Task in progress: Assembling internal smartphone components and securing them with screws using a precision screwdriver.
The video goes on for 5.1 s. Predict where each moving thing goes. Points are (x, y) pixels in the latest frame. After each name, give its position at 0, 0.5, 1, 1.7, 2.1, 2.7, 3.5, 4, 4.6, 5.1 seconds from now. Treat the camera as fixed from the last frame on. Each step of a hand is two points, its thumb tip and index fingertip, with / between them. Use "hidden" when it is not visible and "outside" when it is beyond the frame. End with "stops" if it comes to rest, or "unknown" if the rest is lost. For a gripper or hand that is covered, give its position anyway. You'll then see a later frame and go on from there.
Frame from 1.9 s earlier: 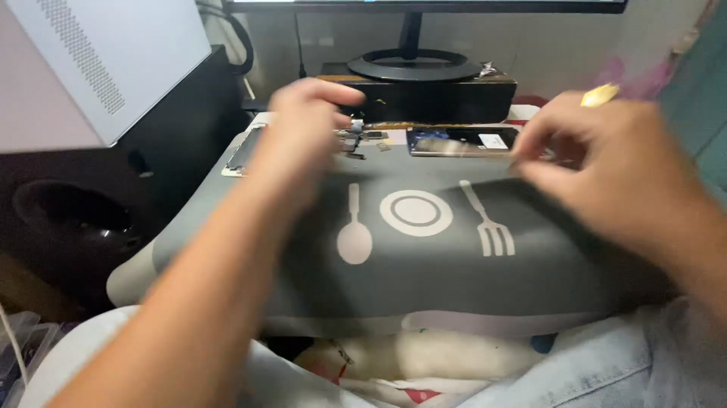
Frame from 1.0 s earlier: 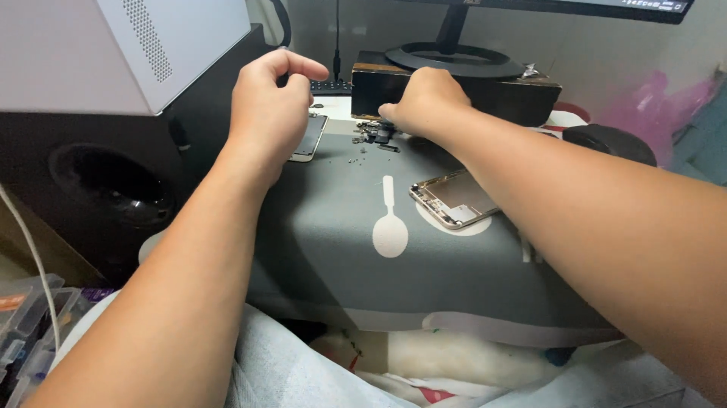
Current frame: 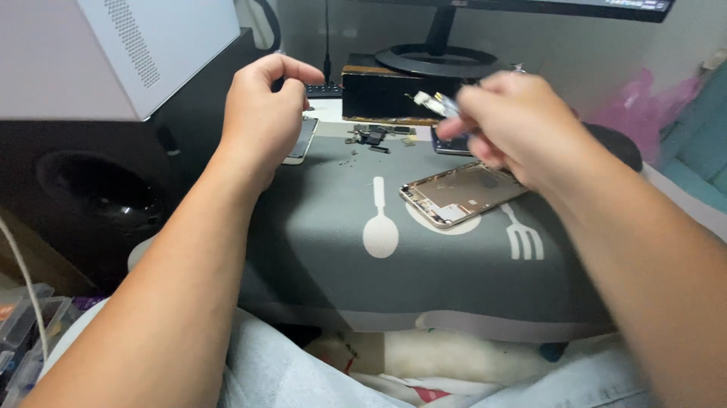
gold phone rear housing: (466, 193) (466, 193) (466, 193) (466, 193) (466, 193) (453, 195) (495, 209) (517, 231) (505, 233) (503, 230)
black precision screwdriver: hidden (390, 135) (383, 135) (359, 126) (357, 127) (375, 152) (392, 141) (415, 160) (415, 155) (419, 150)
charging port flex cable: (441, 105) (459, 154) (446, 189) (438, 206) (439, 207) (435, 207) (449, 199) (463, 186) stops
left hand: (287, 92)/(323, 84) (432, 138)/(428, 167) (429, 135)/(422, 162) (394, 137)/(398, 148) (393, 136)/(395, 150) (406, 183)/(418, 187) (443, 193)/(431, 175) (454, 205)/(445, 198) (447, 188)/(440, 193) (448, 178)/(446, 185)
right hand: (466, 110)/(456, 116) (482, 160)/(481, 164) (465, 182)/(482, 215) (449, 191)/(466, 210) (448, 194)/(465, 214) (444, 198)/(468, 204) (480, 229)/(472, 210) (493, 187)/(469, 168) (480, 176)/(462, 182) (481, 179)/(463, 183)

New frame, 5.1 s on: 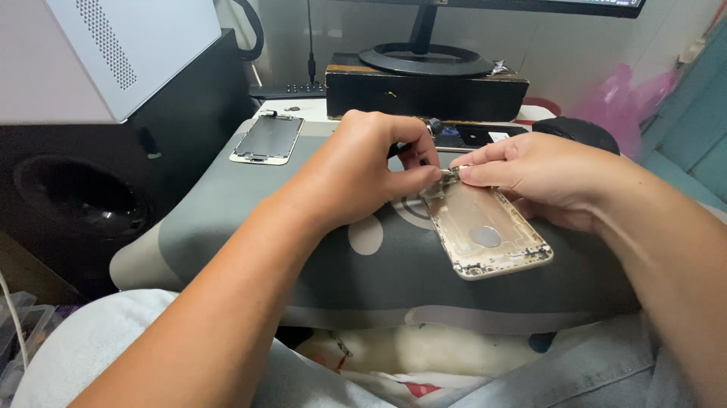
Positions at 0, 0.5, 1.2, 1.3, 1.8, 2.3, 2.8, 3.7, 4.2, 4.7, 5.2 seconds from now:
gold phone rear housing: (482, 222) (477, 224) (483, 225) (483, 225) (481, 225) (481, 224) (478, 213) (474, 215) (474, 217) (465, 188) (474, 189)
black precision screwdriver: (400, 146) (397, 142) (403, 146) (404, 145) (408, 136) (399, 134) (391, 131) (401, 138) (402, 138) (397, 114) (400, 114)
charging port flex cable: (441, 181) (439, 183) (448, 179) (448, 179) (445, 180) (455, 176) (445, 154) (448, 148) (450, 142) (447, 118) (450, 118)
left hand: (429, 173)/(427, 180) (432, 162)/(425, 171) (431, 172)/(427, 180) (430, 175)/(426, 183) (435, 155)/(433, 167) (439, 186)/(439, 189) (439, 131)/(437, 141) (444, 144)/(442, 152) (445, 151)/(437, 163) (452, 115)/(449, 120) (456, 114)/(452, 121)
right hand: (463, 174)/(446, 178) (462, 176)/(441, 178) (465, 177)/(440, 174) (465, 178)/(440, 173) (468, 175)/(440, 174) (468, 176)/(443, 175) (473, 150)/(458, 140) (457, 161)/(444, 143) (455, 162)/(441, 142) (470, 108)/(457, 104) (474, 104)/(477, 95)

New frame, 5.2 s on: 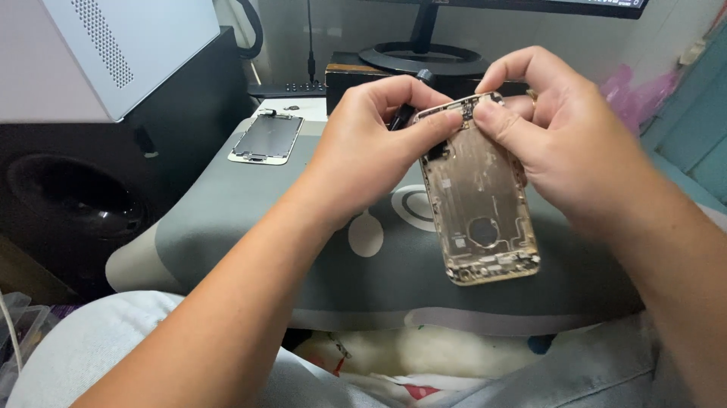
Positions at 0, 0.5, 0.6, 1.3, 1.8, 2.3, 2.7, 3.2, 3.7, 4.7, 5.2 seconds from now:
gold phone rear housing: (476, 190) (487, 200) (487, 201) (508, 206) (465, 200) (438, 192) (425, 193) stops
black precision screwdriver: (402, 114) (411, 108) (411, 108) (335, 85) (291, 71) (286, 99) (276, 100) (286, 109) (290, 109) (329, 111) (341, 115)
charging port flex cable: (457, 120) (445, 133) (446, 133) (440, 179) (414, 205) stops
left hand: (459, 115)/(455, 122) (444, 125)/(442, 140) (444, 123)/(438, 138) (366, 104)/(404, 95) (286, 53)/(260, 19) (288, 92)/(264, 64) (276, 89)/(252, 61) (289, 96)/(267, 66) (290, 100)/(270, 68) (336, 86)/(304, 78) (353, 92)/(321, 86)
right hand: (476, 105)/(480, 96) (469, 118)/(459, 115) (468, 116)/(458, 115) (459, 158)/(433, 152) (450, 150)/(429, 162) (419, 158)/(402, 159) (407, 135)/(395, 155) (408, 135)/(399, 150) (409, 135)/(400, 146) (395, 155)/(392, 151) (391, 158)/(398, 161)

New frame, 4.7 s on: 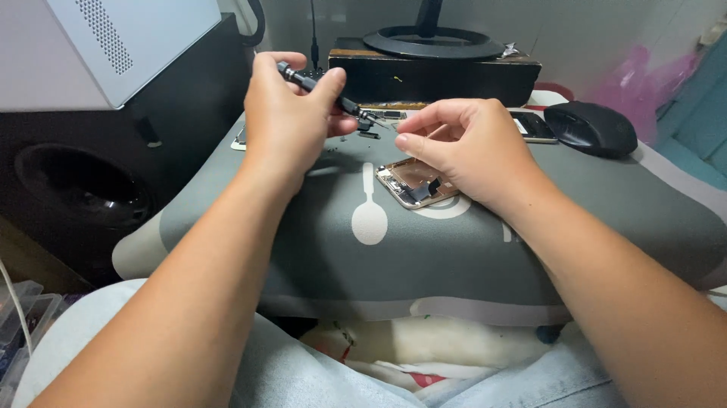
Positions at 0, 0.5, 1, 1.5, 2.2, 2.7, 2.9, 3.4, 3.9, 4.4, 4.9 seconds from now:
black precision screwdriver: (332, 96) (343, 101) (345, 100) (347, 101) (345, 99) (345, 99) (346, 100) (359, 98) (367, 105) (378, 106) (392, 107)
left hand: (338, 70)/(305, 63) (356, 76)/(323, 71) (358, 76)/(324, 69) (358, 78)/(328, 68) (355, 76)/(323, 67) (355, 75)/(326, 68) (357, 76)/(326, 68) (367, 65)/(365, 41) (379, 80)/(380, 58) (400, 87)/(397, 61) (394, 77)/(430, 25)
right hand: (399, 140)/(396, 137) (395, 144)/(403, 147) (398, 144)/(403, 145) (398, 144)/(403, 146) (398, 144)/(407, 145) (397, 145)/(408, 147) (397, 145)/(408, 148) (401, 171)/(399, 157) (393, 179)/(398, 160) stops

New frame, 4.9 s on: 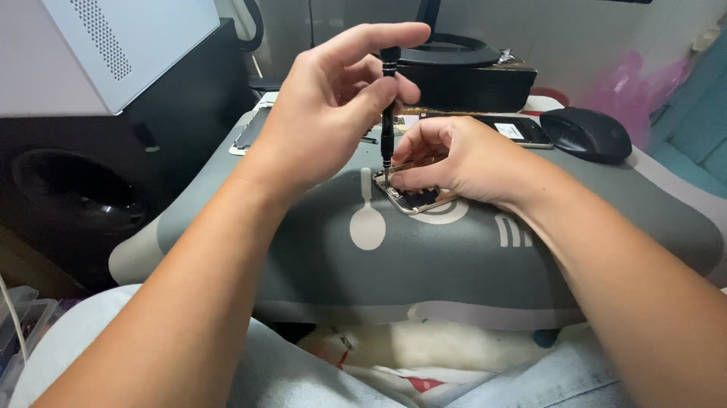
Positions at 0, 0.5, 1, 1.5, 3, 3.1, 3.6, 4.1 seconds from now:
gold phone rear housing: (429, 190) (430, 190) (428, 190) (437, 179) (448, 180) (447, 179) (446, 177) (443, 169)
black precision screwdriver: (389, 113) (386, 114) (389, 113) (390, 117) (389, 148) (388, 149) (385, 150) hidden
blue smartphone with white sticker: (501, 129) (501, 129) (501, 129) (501, 129) (482, 77) (476, 52) (446, 50) (453, 43)
left hand: (390, 84)/(426, 34) (402, 86)/(426, 47) (407, 98)/(433, 38) (409, 102)/(433, 37) (429, 219)/(415, 197) (429, 219)/(415, 196) (427, 221)/(421, 192) (459, 217)/(408, 186)
right hand: (389, 184)/(399, 164) (389, 183)/(397, 165) (387, 182)/(395, 168) (461, 109)/(452, 115) (519, 90)/(518, 78) (513, 62)/(519, 53) (465, 68)/(467, 52) (500, 33)/(495, 20)

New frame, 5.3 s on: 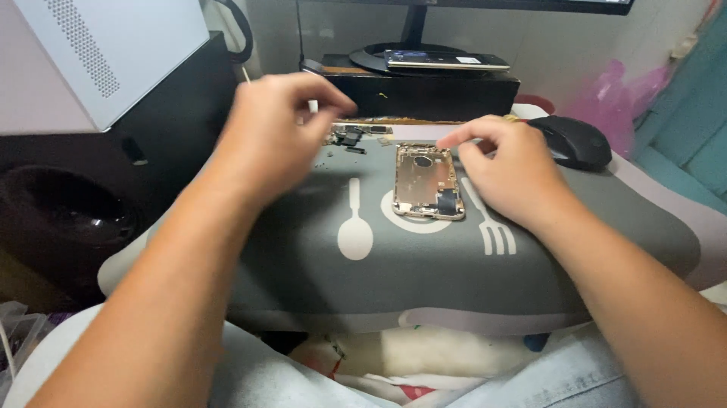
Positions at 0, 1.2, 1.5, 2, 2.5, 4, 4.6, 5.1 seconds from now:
black precision screwdriver: hidden (309, 109) (350, 110) (365, 123) (368, 148) (414, 152) stops
small black speaker module: (349, 136) (373, 97) (402, 130) (415, 146) (420, 170) (450, 200) (439, 204) (440, 200)
left hand: (336, 109)/(353, 112) (351, 107)/(356, 79) (396, 122)/(389, 131) (407, 144)/(398, 150) (409, 164)/(400, 179) (441, 201)/(428, 210) (433, 198)/(425, 211) (424, 199)/(431, 208)
right hand: (470, 146)/(439, 150) (379, 93)/(383, 86) (405, 115)/(402, 111) (421, 129)/(417, 131) (449, 193)/(443, 194) (464, 191)/(449, 184) (442, 206)/(450, 206) (439, 215)/(451, 211)

